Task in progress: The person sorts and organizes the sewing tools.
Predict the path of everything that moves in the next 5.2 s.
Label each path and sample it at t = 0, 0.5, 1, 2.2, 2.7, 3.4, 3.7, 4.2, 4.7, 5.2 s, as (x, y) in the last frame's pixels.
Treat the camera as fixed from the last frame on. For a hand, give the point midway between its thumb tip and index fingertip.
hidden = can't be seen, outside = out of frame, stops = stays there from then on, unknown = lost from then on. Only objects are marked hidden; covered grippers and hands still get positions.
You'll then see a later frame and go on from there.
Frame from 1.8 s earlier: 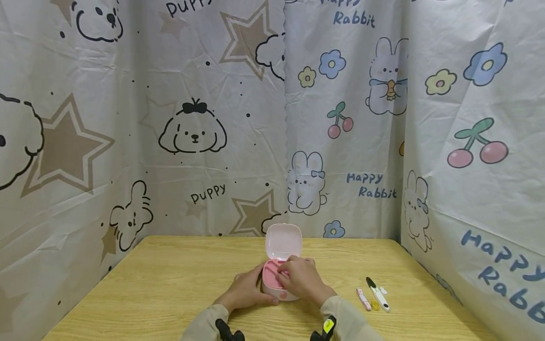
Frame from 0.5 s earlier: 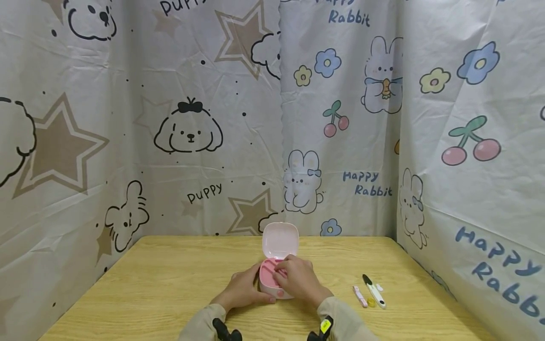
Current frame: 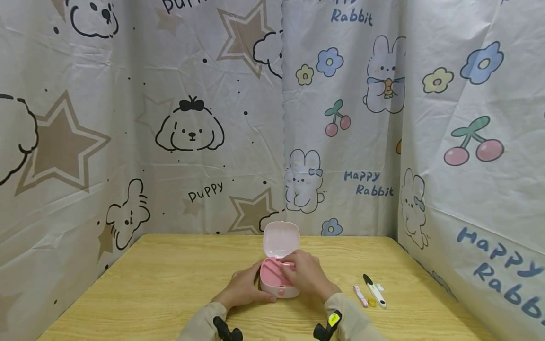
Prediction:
small pink and white seam ripper: (361, 296) (361, 296) (361, 296) (361, 296) (361, 296) (358, 292) (356, 290) stops
right hand: (280, 262) (287, 255) (296, 248) (332, 256) (339, 265) (346, 276) (346, 282) (345, 284) (348, 288) (346, 284)

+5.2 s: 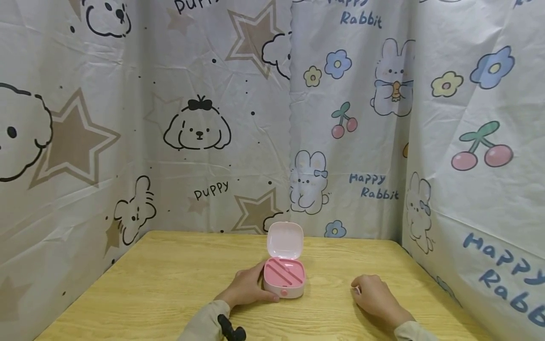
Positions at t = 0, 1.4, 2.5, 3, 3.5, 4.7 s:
small pink and white seam ripper: (358, 290) (352, 278) (325, 268) (309, 265) (289, 263) (275, 269)
right hand: (349, 286) (339, 273) (314, 264) (301, 262) (282, 261) (269, 266)

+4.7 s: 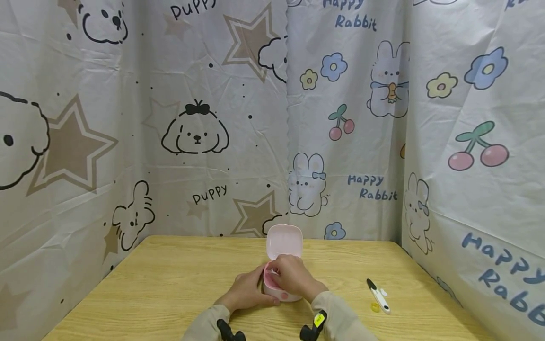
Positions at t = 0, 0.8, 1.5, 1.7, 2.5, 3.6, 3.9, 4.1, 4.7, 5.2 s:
right hand: (268, 270) (268, 269) (267, 268) (267, 267) (282, 263) (322, 262) (333, 265) (344, 272) (363, 297) (362, 303)

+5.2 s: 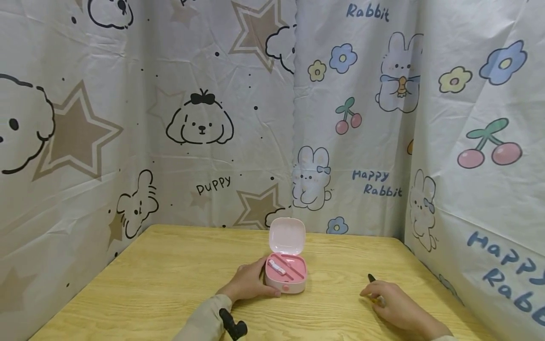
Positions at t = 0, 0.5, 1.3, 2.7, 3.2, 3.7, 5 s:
small yellow needle threader: (376, 300) (375, 299) (370, 293) (322, 272) (301, 270) (289, 271) (286, 273)
right hand: (363, 298) (367, 298) (361, 293) (316, 271) (296, 270) (283, 271) (282, 273)

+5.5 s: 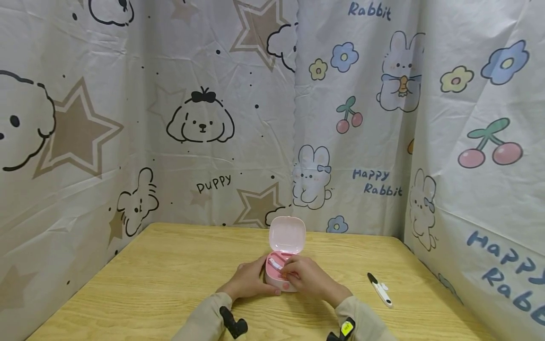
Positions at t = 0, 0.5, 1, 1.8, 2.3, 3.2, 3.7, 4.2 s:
right hand: (282, 273) (282, 272) (282, 271) (299, 257) (326, 248) (359, 260) (368, 275) (371, 280)

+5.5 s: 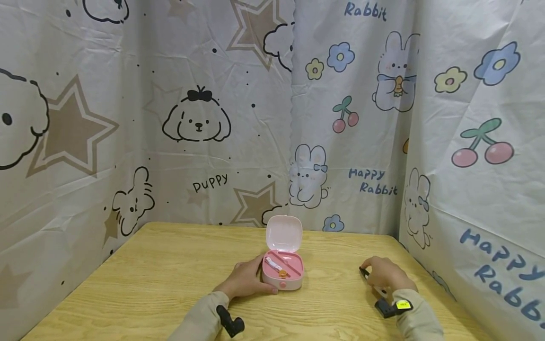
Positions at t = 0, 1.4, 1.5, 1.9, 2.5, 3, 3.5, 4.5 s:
white thread snips with black tip: (371, 281) (349, 261) (346, 259) (335, 257) (316, 258) (298, 257) (286, 259) (280, 260)
right hand: (364, 271) (342, 256) (340, 255) (331, 254) (311, 256) (292, 257) (282, 258) (275, 259)

